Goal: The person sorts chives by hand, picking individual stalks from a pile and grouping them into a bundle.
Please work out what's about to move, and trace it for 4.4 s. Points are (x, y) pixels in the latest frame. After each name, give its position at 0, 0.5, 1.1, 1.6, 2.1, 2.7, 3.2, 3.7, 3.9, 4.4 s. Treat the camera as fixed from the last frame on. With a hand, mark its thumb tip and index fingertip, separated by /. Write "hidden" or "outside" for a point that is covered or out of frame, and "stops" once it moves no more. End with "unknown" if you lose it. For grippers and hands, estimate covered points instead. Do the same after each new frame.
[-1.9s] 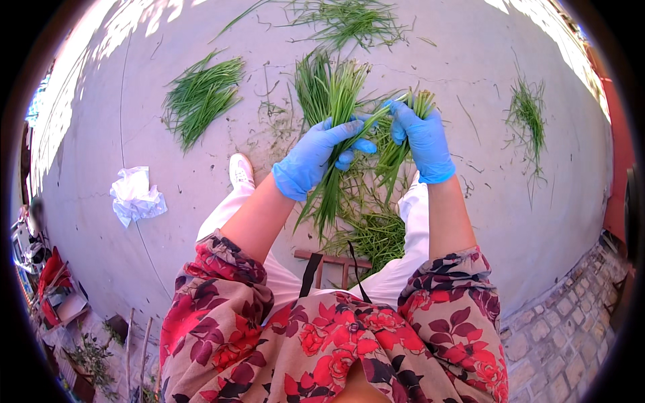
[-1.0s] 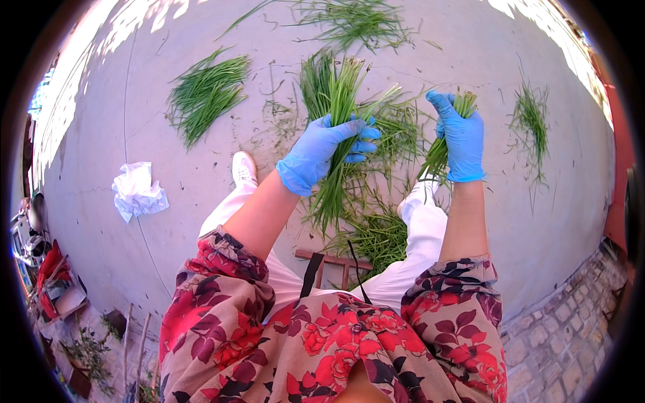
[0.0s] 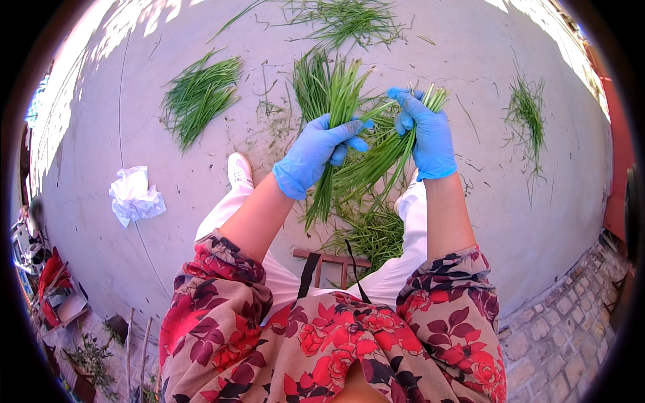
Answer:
bundle of aligned chives: (401, 143) (392, 147) (403, 150) (433, 135) (405, 147) (419, 138) (401, 138) (437, 141) (427, 142) (426, 147)
handful of loose chives: (336, 131) (335, 133) (340, 136) (334, 132) (342, 138) (341, 136) (340, 135) (325, 126) (330, 130) (320, 122)
left hand: (358, 122)/(365, 124) (358, 122)/(367, 125) (360, 126)/(368, 128) (355, 121)/(363, 125) (365, 134)/(370, 134) (364, 133)/(368, 135) (360, 131)/(364, 133) (347, 110)/(358, 111) (354, 119)/(362, 119) (340, 110)/(352, 116)
right hand: (403, 95)/(395, 94) (389, 98)/(379, 106) (382, 112)/(381, 118) (419, 94)/(419, 95) (383, 110)/(387, 109) (416, 93)/(418, 100) (392, 104)/(393, 101) (419, 106)/(429, 116) (404, 106)/(410, 112) (417, 96)/(405, 103)

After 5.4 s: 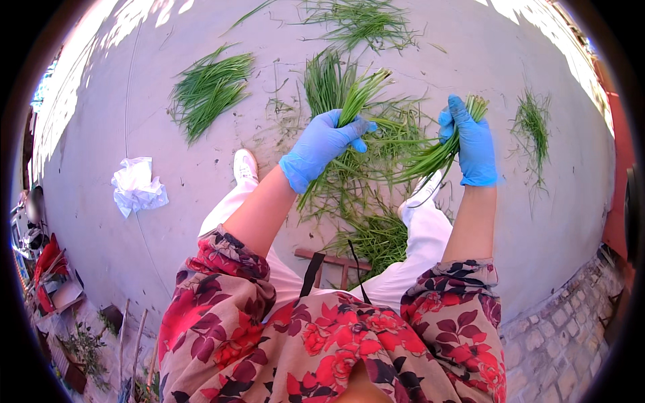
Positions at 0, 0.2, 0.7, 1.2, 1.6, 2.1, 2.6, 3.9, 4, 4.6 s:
bundle of aligned chives: (445, 148) (410, 156) (437, 145) (449, 142) (421, 155) (404, 147) (432, 145) (449, 146) (445, 148) (415, 159)
handful of loose chives: (343, 123) (357, 134) (356, 130) (361, 130) (356, 127) (355, 127) (350, 127) (360, 143) (360, 140) (350, 141)
left hand: (368, 122)/(370, 125) (382, 140)/(380, 136) (366, 132)/(367, 120) (368, 132)/(368, 126) (368, 122)/(373, 124) (363, 120)/(374, 122) (367, 122)/(379, 124) (378, 129)/(394, 140) (379, 131)/(393, 140) (372, 127)/(385, 135)
right hand: (447, 99)/(440, 112) (403, 106)/(404, 114) (426, 103)/(425, 92) (446, 99)/(449, 104) (415, 108)/(409, 117) (438, 95)/(418, 107) (465, 95)/(453, 90) (440, 103)/(440, 107) (428, 106)/(432, 111) (399, 125)/(392, 109)

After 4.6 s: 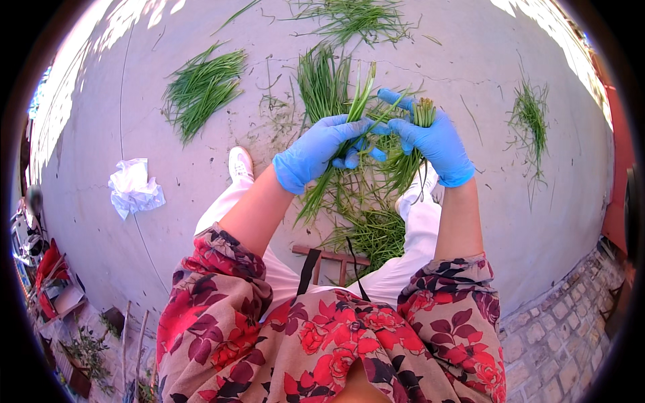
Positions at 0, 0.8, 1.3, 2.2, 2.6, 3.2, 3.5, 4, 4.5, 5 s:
bundle of aligned chives: (411, 153) (396, 180) (437, 149) (405, 145) (437, 136) (412, 135) (453, 130) (451, 128) (379, 148) (436, 125)
handful of loose chives: (345, 136) (339, 135) (342, 131) (359, 130) (356, 125) (378, 120) hidden hidden hidden hidden
left hand: (366, 122)/(380, 130) (353, 106)/(383, 110) (365, 117)/(383, 121) (374, 123)/(388, 139) (374, 120)/(390, 137) (372, 135)/(380, 133) (331, 135)/(342, 129) (337, 120)/(332, 113) (366, 124)/(364, 114) (330, 124)/(324, 114)
right hand: (394, 119)/(387, 103) (383, 132)/(381, 134) (424, 106)/(427, 94) (403, 99)/(404, 106) (458, 86)/(451, 100) (425, 91)/(416, 88) (515, 106)/(502, 97) (511, 103)/(497, 96) (388, 113)/(384, 119) (496, 98)/(484, 91)

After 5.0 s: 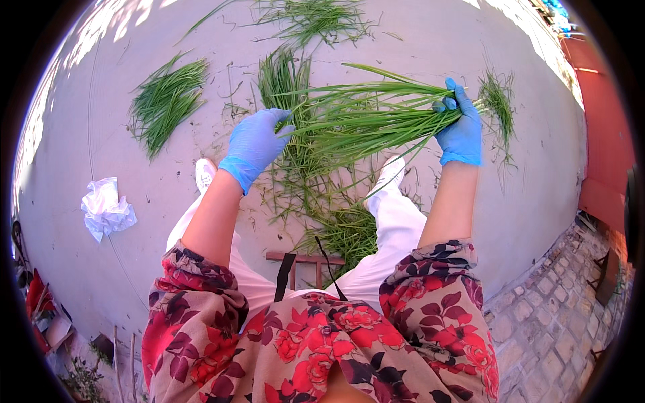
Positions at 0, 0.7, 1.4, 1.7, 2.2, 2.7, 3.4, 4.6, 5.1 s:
bundle of aligned chives: (398, 119) (342, 168) (320, 130) (316, 131) (316, 132) (307, 128) (318, 127) (396, 122) (402, 114)
left hand: (290, 127)/(284, 117) (349, 168)/(370, 156) (336, 142)/(348, 127) (325, 129)/(350, 124) (329, 136)/(342, 126) (326, 134)/(334, 119) (334, 136)/(343, 128) (314, 150)/(334, 134) (287, 123)/(303, 110)
right hand: (458, 87)/(445, 82) (355, 103)/(338, 109) (341, 115)/(343, 116) (350, 110)/(348, 105) (346, 119)/(347, 118) (436, 93)/(424, 90) (349, 119)/(351, 114) (476, 93)/(467, 82) (487, 108)/(481, 97)

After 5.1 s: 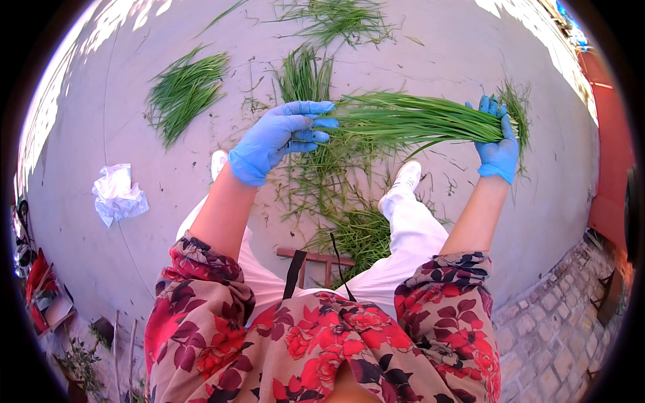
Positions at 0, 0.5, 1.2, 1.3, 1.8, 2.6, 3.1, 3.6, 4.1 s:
bundle of aligned chives: (423, 119) (410, 114) (163, 130) (154, 131) (192, 112) (197, 128) stops
left hand: (311, 120)/(327, 108) (321, 108)/(295, 67) (164, 138)/(157, 125) (158, 134)/(152, 125) (191, 118)/(192, 107) (185, 128)/(175, 113) (215, 105)/(206, 93) (210, 107)/(207, 96) (210, 108)/(204, 93)
right hand: (506, 117)/(501, 106) (480, 97)/(470, 88) (376, 66)/(363, 71) (356, 83)/(343, 90) (274, 128)/(269, 137) (255, 97)/(252, 105) (226, 91)/(226, 81) (227, 83)/(216, 83) (214, 77)/(217, 75)

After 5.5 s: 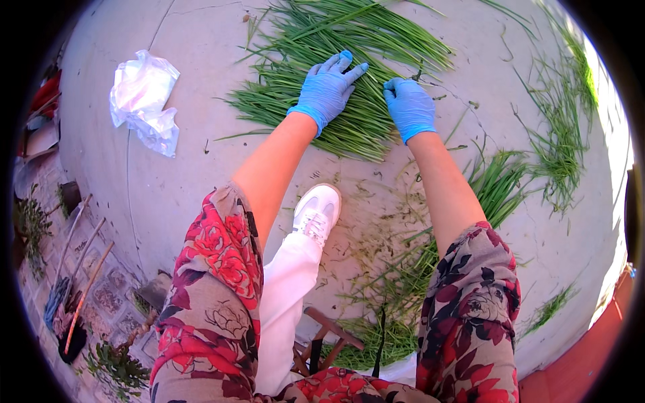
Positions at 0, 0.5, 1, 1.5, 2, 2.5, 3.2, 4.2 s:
large bunch of unsorted chives: (494, 189) (494, 189) (494, 189) (494, 189) (494, 189) (496, 253) (525, 381) outside
left hand: (350, 84)/(367, 65) (344, 91)/(373, 70) (335, 19)/(341, 3) (359, 62)/(382, 54) (397, 282)/(420, 265) (427, 196)/(427, 184) (393, 229)/(398, 213) outside
right hand: (389, 89)/(390, 88) (403, 90)/(405, 93) (432, 114)/(437, 124) (540, 225)/(536, 215) (406, 286)/(431, 272) (479, 226)/(484, 230) (512, 306)/(511, 301) outside

